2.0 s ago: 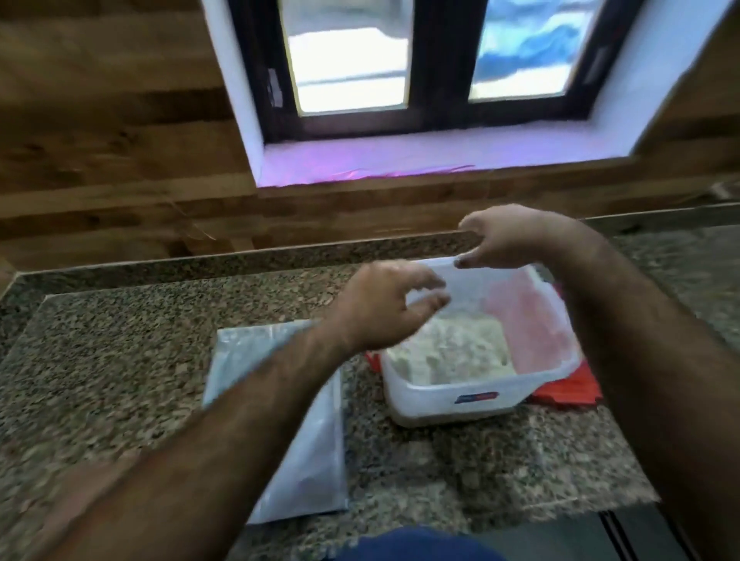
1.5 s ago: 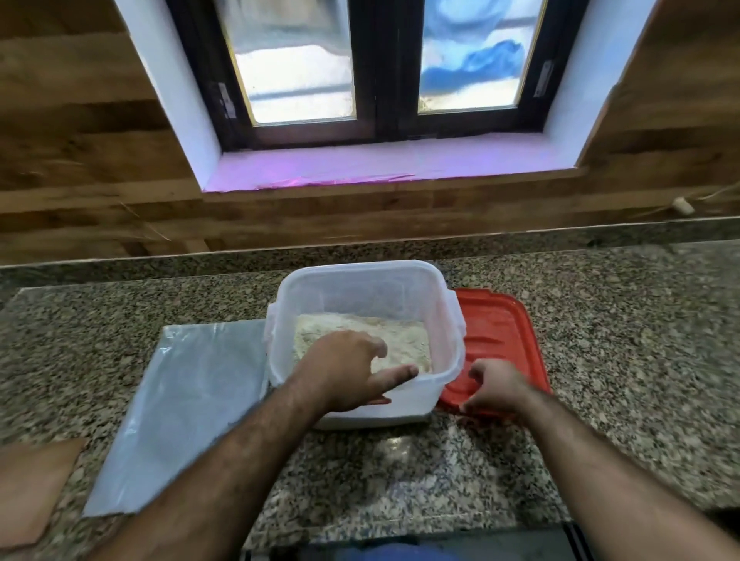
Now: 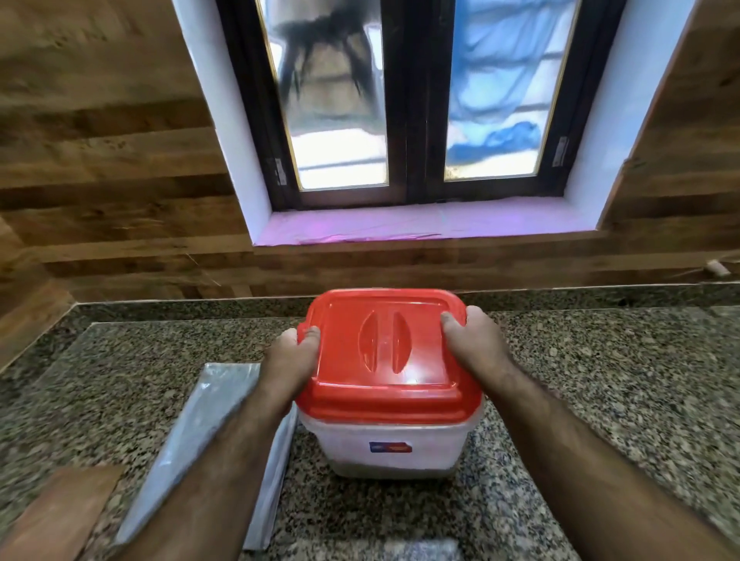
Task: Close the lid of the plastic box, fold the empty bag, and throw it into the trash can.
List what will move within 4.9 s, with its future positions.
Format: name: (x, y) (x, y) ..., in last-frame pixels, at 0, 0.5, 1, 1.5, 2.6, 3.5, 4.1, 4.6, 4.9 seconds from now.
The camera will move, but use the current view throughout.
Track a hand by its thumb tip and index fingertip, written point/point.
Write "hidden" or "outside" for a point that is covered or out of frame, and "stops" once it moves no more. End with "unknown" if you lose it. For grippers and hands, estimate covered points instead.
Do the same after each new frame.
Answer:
red plastic lid: (386, 350) (385, 360) (388, 364) (386, 364) (386, 293) (376, 272) stops
translucent plastic box: (390, 434) (390, 434) (390, 434) (390, 434) (389, 359) (389, 325) stops
empty translucent bag: (208, 440) (208, 440) (208, 440) (208, 440) (208, 440) (208, 440) (208, 436) (209, 423) (206, 437)
left hand: (315, 321)/(317, 345) (326, 346)/(313, 356) (341, 348)/(335, 359) (335, 334)/(312, 354) (360, 307)/(346, 292) (318, 338)/(298, 315) (172, 441)/(180, 441) (176, 442)/(178, 429) (167, 446)/(167, 436)
right hand: (445, 311)/(455, 322) (438, 327)/(456, 334) (429, 337)/(445, 355) (433, 329)/(460, 348) (410, 302)/(429, 289) (347, 367)/(364, 326) (277, 437)/(290, 429) (299, 427)/(291, 416) (296, 414)/(292, 413)

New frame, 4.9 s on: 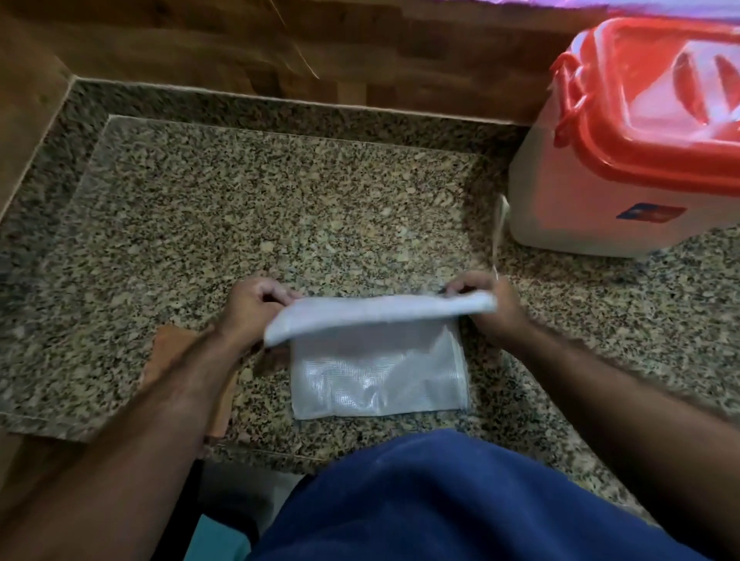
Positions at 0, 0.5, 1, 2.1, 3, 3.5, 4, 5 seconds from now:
empty translucent bag: (377, 345) (384, 358) (384, 356) (359, 381) outside outside outside hidden
light blue dustpan: (217, 540) (217, 540) (217, 540) (217, 540) (217, 540) (217, 540) outside (267, 461)
left hand: (286, 317)/(289, 310) (351, 305)/(363, 286) (374, 308)/(378, 314) (302, 429)/(308, 428) outside outside outside unknown
right hand: (454, 304)/(450, 301) (452, 309)/(441, 317) (476, 307)/(451, 300) (420, 332)/(406, 343) outside outside outside (296, 500)/(304, 497)

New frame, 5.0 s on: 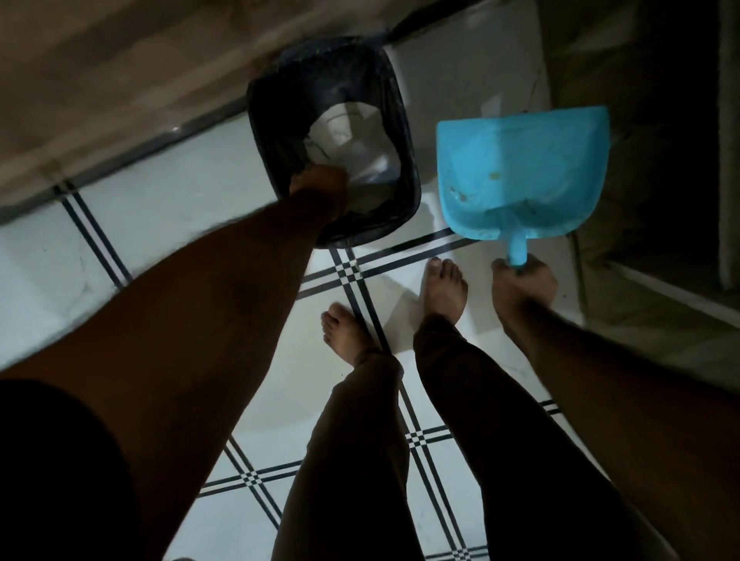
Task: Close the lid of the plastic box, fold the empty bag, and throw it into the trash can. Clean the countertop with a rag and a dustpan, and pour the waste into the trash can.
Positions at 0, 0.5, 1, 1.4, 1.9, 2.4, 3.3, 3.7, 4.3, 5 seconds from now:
light blue dustpan: (521, 174) (519, 161) hidden hidden hidden hidden hidden hidden outside outside
right hand: (498, 262)/(502, 270) (506, 245)/(516, 272) unknown

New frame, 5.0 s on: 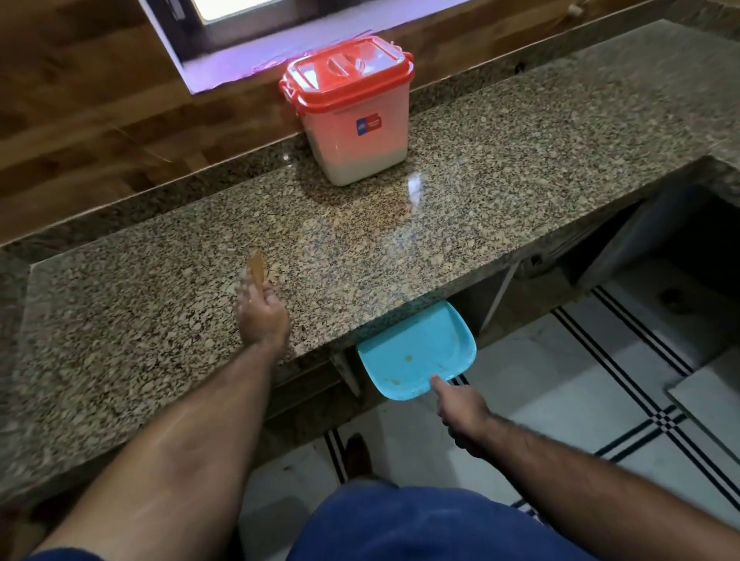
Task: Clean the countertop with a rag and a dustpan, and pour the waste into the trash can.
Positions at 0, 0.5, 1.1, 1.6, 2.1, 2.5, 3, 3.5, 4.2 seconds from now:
orange rag: (258, 278) (406, 272) (413, 271) (386, 293) (414, 279) (452, 236) (506, 221) (401, 229) (510, 244)
light blue dustpan: (416, 350) (424, 330) (425, 325) (435, 323) (459, 321) (478, 302) (505, 289) (504, 288) (519, 297)
left hand: (265, 281)/(249, 281) (397, 266)/(407, 257) (407, 267)/(422, 252) (395, 292)/(406, 279) (416, 276)/(420, 264) (468, 235)/(482, 215) (518, 220)/(531, 226) (394, 236)/(390, 218) (496, 257)/(501, 246)
right hand: (435, 375)/(437, 407) (430, 352)/(440, 379) (430, 345)/(435, 370) (439, 342)/(446, 368) (474, 340)/(485, 368) (495, 319)/(504, 345) (514, 303)/(526, 325) (527, 298)/(548, 319) (533, 308)/(556, 329)

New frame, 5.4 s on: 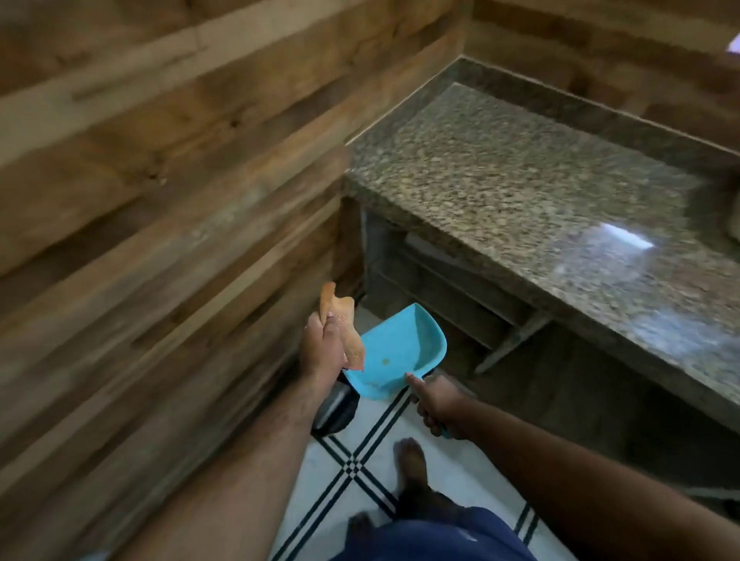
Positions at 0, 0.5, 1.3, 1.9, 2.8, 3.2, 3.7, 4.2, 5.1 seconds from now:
orange rag: (341, 327) (312, 368) (280, 411) (281, 422) (310, 337) (387, 258) (490, 198) (482, 199) (482, 203)
light blue dustpan: (395, 352) (350, 380) (326, 390) (326, 399) (339, 380) (339, 380) (339, 380) hidden hidden
right hand: (411, 373)/(414, 399) (362, 384)/(367, 396) (334, 405)/(345, 410) (337, 420)/(355, 436) (319, 334)/(316, 343) (401, 260)/(397, 254) (512, 200)/(509, 197) (489, 206)/(489, 204) (572, 199)/(582, 200)

